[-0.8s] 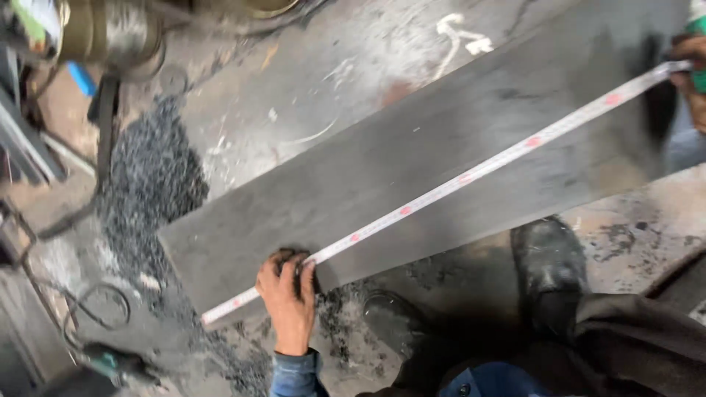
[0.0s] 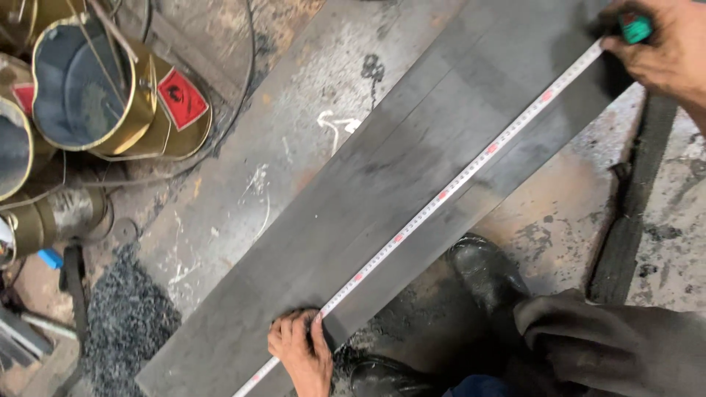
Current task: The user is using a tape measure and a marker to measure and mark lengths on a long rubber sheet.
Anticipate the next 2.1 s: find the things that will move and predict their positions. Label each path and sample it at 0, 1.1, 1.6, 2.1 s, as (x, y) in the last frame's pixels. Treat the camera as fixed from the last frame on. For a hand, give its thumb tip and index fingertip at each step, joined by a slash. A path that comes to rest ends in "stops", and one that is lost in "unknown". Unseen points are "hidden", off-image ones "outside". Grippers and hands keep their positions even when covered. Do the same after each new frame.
green marker: (635, 29) (632, 14) (634, 19) (632, 28)
right hand: (612, 41)/(619, 23) (613, 37)/(608, 25) (615, 46)/(613, 29) (608, 57)/(612, 37)

